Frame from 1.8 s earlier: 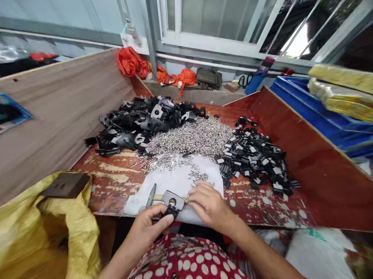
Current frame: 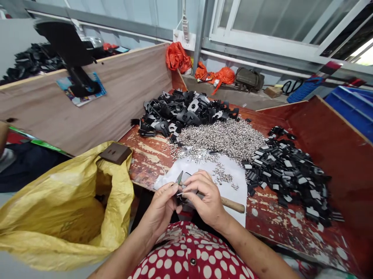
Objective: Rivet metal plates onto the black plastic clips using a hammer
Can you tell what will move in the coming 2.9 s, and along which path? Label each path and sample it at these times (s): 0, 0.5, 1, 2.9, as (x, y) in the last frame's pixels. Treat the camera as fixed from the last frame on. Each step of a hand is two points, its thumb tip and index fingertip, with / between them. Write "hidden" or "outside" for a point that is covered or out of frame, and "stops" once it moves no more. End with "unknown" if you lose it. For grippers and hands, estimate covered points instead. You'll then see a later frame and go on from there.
black plate with round hole: (182, 188) (187, 191) (176, 208) hidden
left hand: (179, 185)/(181, 191) (181, 193)/(183, 198) (176, 217)/(174, 200) (136, 194)/(137, 193)
right hand: (185, 191)/(184, 195) (188, 202)/(183, 205) (188, 211)/(184, 214) (211, 160)/(204, 156)

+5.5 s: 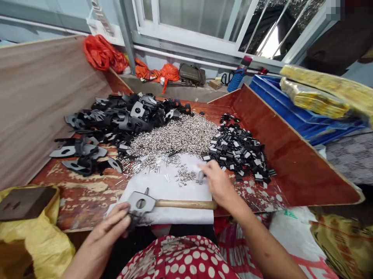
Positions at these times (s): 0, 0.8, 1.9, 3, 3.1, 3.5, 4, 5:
black plate with round hole: (140, 206) (159, 209) (149, 199) (141, 207) (136, 208) (132, 206) (137, 204) (146, 233)
small black plastic clip: (201, 175) (159, 214) (152, 212) (134, 220) (128, 223) (121, 219) (129, 218) hidden
left hand: (134, 216)/(134, 212) (159, 215)/(164, 215) (156, 214)/(155, 218) (137, 215)/(132, 230) (129, 215)/(128, 227) (112, 207)/(128, 212) (128, 209)/(134, 209) (137, 222)/(147, 220)
right hand: (207, 173)/(196, 167) (167, 207)/(152, 206) (159, 213)/(153, 211) (163, 178)/(162, 182) (166, 177)/(162, 181) (143, 211)/(142, 216) (138, 218)/(131, 229) (187, 211)/(178, 201)

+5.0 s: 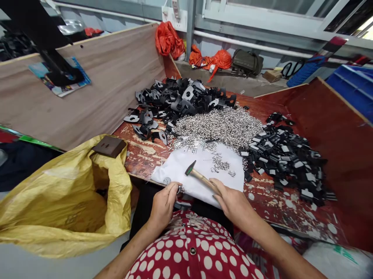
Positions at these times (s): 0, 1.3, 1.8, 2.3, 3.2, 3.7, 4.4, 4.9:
small hammer with wooden handle: (203, 179) (199, 181) (209, 188) stops
black plate with round hole: hidden hidden hidden (152, 156) (206, 180) (197, 178) (203, 168) (183, 160)
small black plastic clip: hidden hidden hidden (267, 151) (202, 186) (194, 186) (204, 175) (179, 168)
left hand: (177, 186)/(182, 188) (146, 154)/(144, 149) unknown
right hand: (218, 195)/(211, 184) (205, 190)/(197, 179) (260, 154)/(248, 148) (267, 151)/(259, 147) (209, 188)/(201, 184) (235, 145)/(233, 149) (210, 169)/(208, 172) (220, 161)/(215, 161)

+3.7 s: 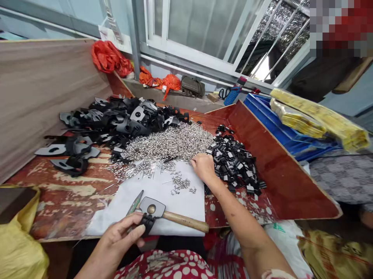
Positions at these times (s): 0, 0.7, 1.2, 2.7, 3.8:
small hammer with wooden handle: (171, 217) (171, 217) (171, 217) hidden (161, 215)
black plate with round hole: (150, 212) (154, 199) (130, 195) (140, 198) (130, 245)
small black plastic clip: (146, 224) (156, 207) (125, 208) (131, 213) hidden
left hand: (147, 222)/(147, 225) (156, 206)/(152, 216) (127, 199)/(122, 204) (132, 202)/(134, 206) (124, 231)/(136, 229)
right hand: (191, 160)/(190, 164) (162, 197)/(161, 201) (176, 182)/(172, 183) (141, 215)/(128, 222) (178, 226)/(165, 210)

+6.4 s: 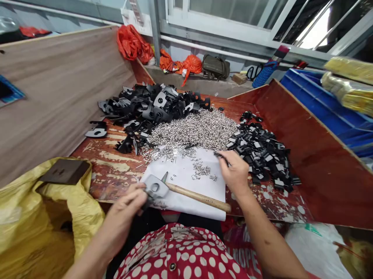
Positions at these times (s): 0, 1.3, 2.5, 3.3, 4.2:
black plate with round hole: (154, 190) (153, 197) (156, 194) (158, 192) (157, 198)
small black plastic clip: (220, 156) (150, 205) (148, 206) (154, 205) (151, 205)
left hand: (147, 191)/(148, 193) (152, 206)/(154, 210) (149, 200)/(149, 208) (151, 193)/(155, 196) (148, 207)/(151, 204)
right hand: (220, 158)/(213, 153) (168, 184)/(168, 183) (170, 162)/(173, 167) (161, 194)/(159, 201) (161, 203)/(156, 210)

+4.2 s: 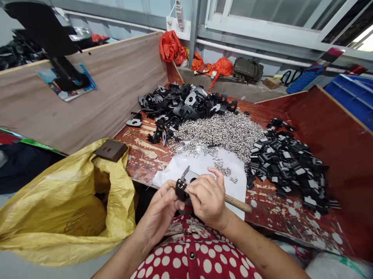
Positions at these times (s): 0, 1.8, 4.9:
small hammer with wooden handle: (231, 201) (199, 187) (211, 193)
left hand: (181, 190)/(180, 190) (107, 179)/(108, 180) unknown
right hand: (189, 190)/(185, 195) (207, 194)/(199, 185) (255, 168)/(254, 166)

